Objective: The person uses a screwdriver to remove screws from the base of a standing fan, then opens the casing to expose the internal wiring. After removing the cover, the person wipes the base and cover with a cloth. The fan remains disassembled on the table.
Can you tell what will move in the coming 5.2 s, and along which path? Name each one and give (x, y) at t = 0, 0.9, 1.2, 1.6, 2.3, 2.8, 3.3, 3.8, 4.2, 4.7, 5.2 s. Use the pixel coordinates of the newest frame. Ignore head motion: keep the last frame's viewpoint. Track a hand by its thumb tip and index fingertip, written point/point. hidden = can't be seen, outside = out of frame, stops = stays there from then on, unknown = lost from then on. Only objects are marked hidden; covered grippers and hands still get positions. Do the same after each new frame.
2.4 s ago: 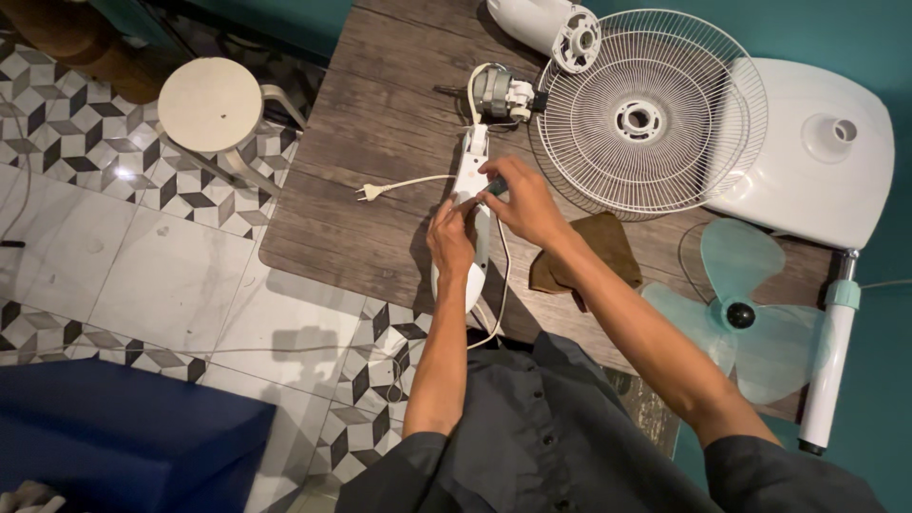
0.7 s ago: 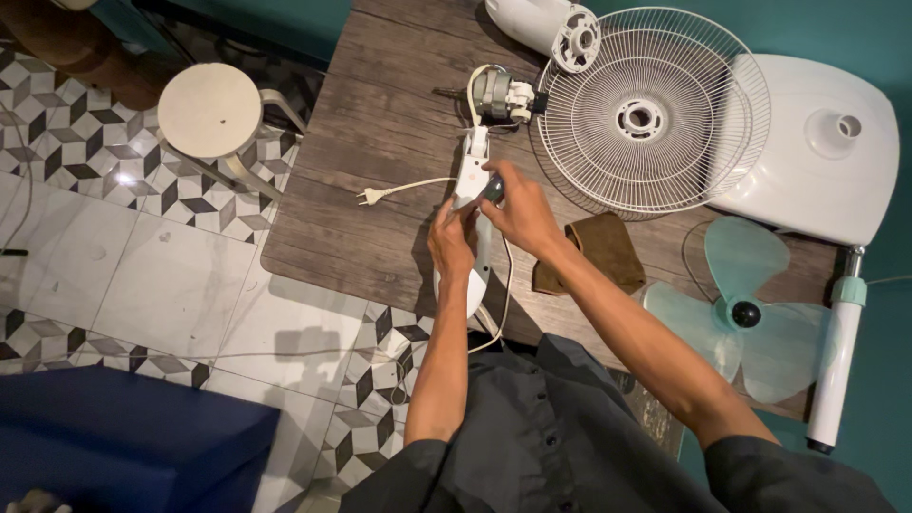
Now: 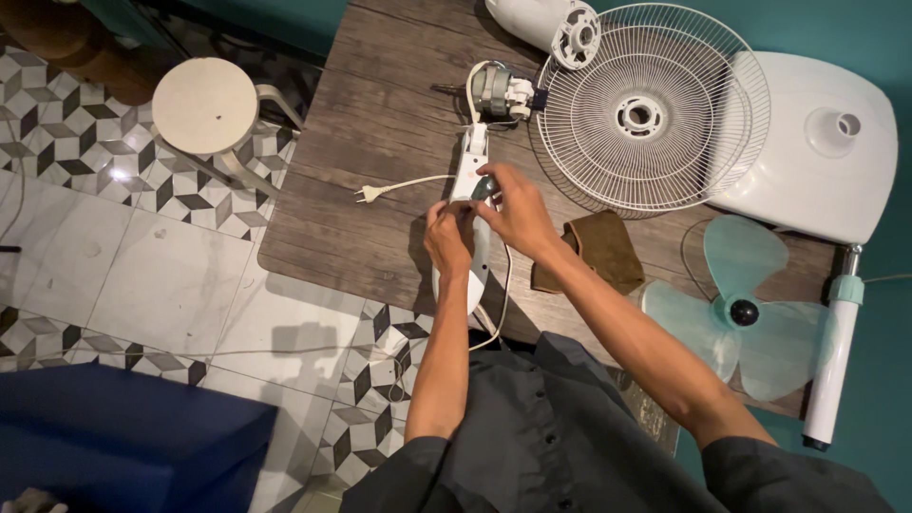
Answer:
green-handled screwdriver: (482, 191) (481, 198) (479, 201) (482, 200) (483, 202) (484, 202) (533, 191) (583, 255) (568, 271) (584, 271) (563, 216)
left hand: (469, 210)/(468, 203) (479, 210)/(470, 201) (479, 215)/(469, 205) (483, 219)/(462, 192) (487, 220)/(462, 191) (484, 221)/(461, 193) (483, 224)/(462, 195) (493, 255)/(465, 202) (491, 275)/(454, 222) (481, 222)/(443, 174) (480, 204)/(446, 167)
right hand: (476, 205)/(483, 172) (475, 199)/(484, 175) (485, 196)/(494, 191) (496, 193)/(500, 191) (501, 193)/(491, 182) (499, 192)/(505, 189) (542, 199)/(542, 185) (585, 259)/(594, 249) (575, 273)/(581, 262) (594, 272)/(600, 262) (568, 219)/(578, 214)

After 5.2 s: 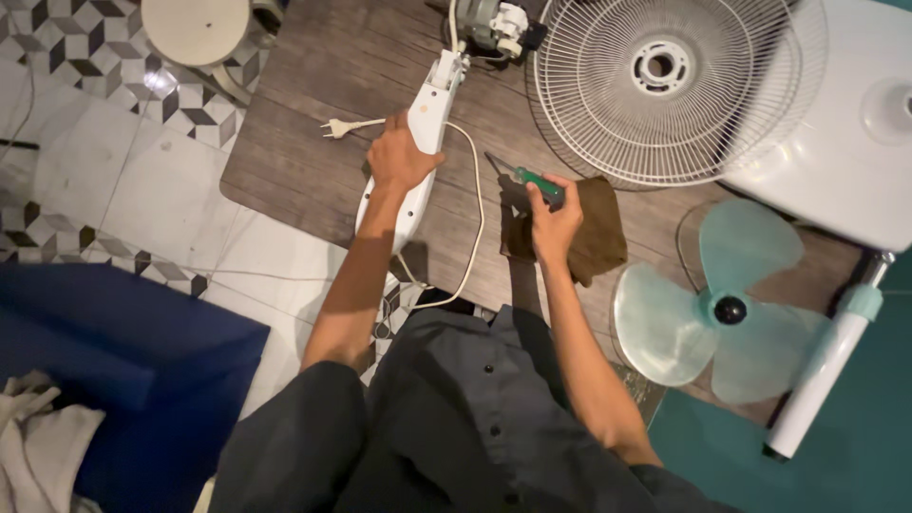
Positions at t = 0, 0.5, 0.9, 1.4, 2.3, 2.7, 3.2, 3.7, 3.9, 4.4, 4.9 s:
green-handled screwdriver: (527, 180) (498, 183) (497, 184) (496, 182) (485, 206) (457, 229) (448, 234) (437, 236) (437, 233) (412, 234) (417, 241)
white fan control housing with motor and cord: (418, 145) (415, 150) (414, 148) (413, 143) (409, 159) (404, 162) (413, 163) (411, 168) (411, 164) stops
left hand: (441, 158)/(405, 112) (429, 160)/(401, 115) (428, 156)/(398, 113) (433, 157)/(397, 111) (416, 203)/(367, 156) (410, 239)/(353, 186) (419, 244)/(364, 193) (420, 230)/(381, 185) (421, 233)/(432, 214) (412, 227)/(419, 221) (414, 229)/(415, 224)
right hand: (531, 184)/(545, 179) (504, 193)/(507, 177) (501, 202)/(503, 175) (507, 206)/(508, 177) (499, 213)/(513, 199) (464, 232)/(479, 216) (449, 238)/(462, 221) (439, 242)/(448, 226) (438, 239)/(448, 219) (402, 242)/(415, 230) (410, 250)/(409, 233)

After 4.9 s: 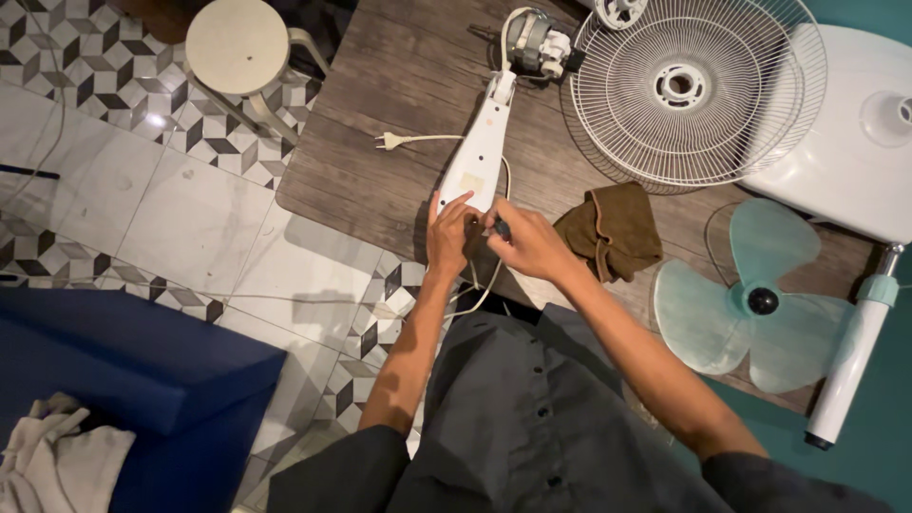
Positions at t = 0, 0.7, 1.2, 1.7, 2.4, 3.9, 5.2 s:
green-handled screwdriver: (499, 227) (520, 214) (538, 233) (532, 231) (502, 219) (502, 217) (503, 209)
left hand: (478, 226)/(481, 220) (485, 224)/(480, 190) (487, 231)/(458, 172) (487, 232)/(459, 173) (479, 219)/(461, 173) (483, 226)/(488, 220) (467, 231)/(485, 211)
right hand: (491, 236)/(492, 219) (518, 221)/(530, 205) (548, 250)/(552, 237) (547, 250)/(549, 238) (509, 239)/(507, 220) (491, 236)/(510, 203) (502, 206)/(507, 207)

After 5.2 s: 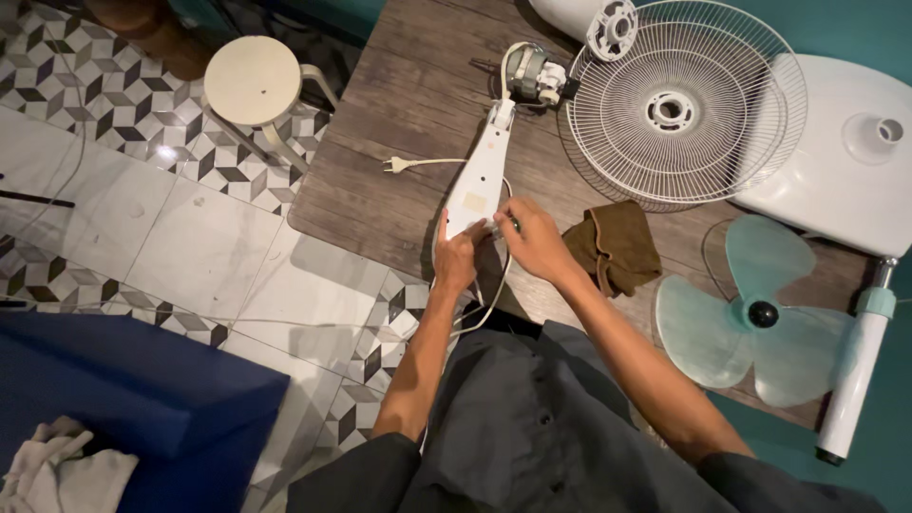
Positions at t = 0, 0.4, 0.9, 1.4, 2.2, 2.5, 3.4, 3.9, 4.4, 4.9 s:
green-handled screwdriver: (502, 221) (497, 223) (492, 229) (495, 233) (498, 231) (501, 235) (505, 233) (498, 234) (513, 235) (506, 231)
left hand: (468, 246)/(485, 226) (476, 242)/(483, 221) (476, 237)/(481, 224) (477, 240)/(484, 222) (482, 239)/(483, 226) stops
right hand: (501, 217)/(505, 219) (494, 224)/(505, 210) (509, 240)/(494, 229) (501, 233)/(518, 237) (498, 237)/(506, 223) (501, 233)/(512, 226) (494, 231)/(496, 237) (503, 212)/(500, 217) (501, 232)/(507, 233) (498, 230)/(510, 226)

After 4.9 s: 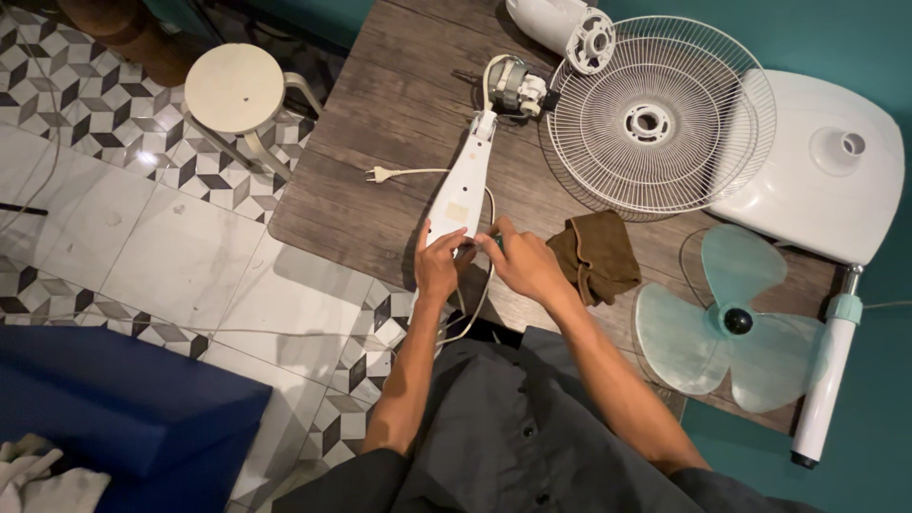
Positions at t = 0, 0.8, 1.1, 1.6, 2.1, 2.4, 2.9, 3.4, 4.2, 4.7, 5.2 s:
right hand: (483, 240)/(495, 236) (487, 249)/(491, 229) (483, 236)/(503, 227) (479, 249)/(488, 234) (481, 237)/(498, 222) (485, 243)/(490, 229) (487, 242)/(483, 227) (484, 239)/(485, 224) stops

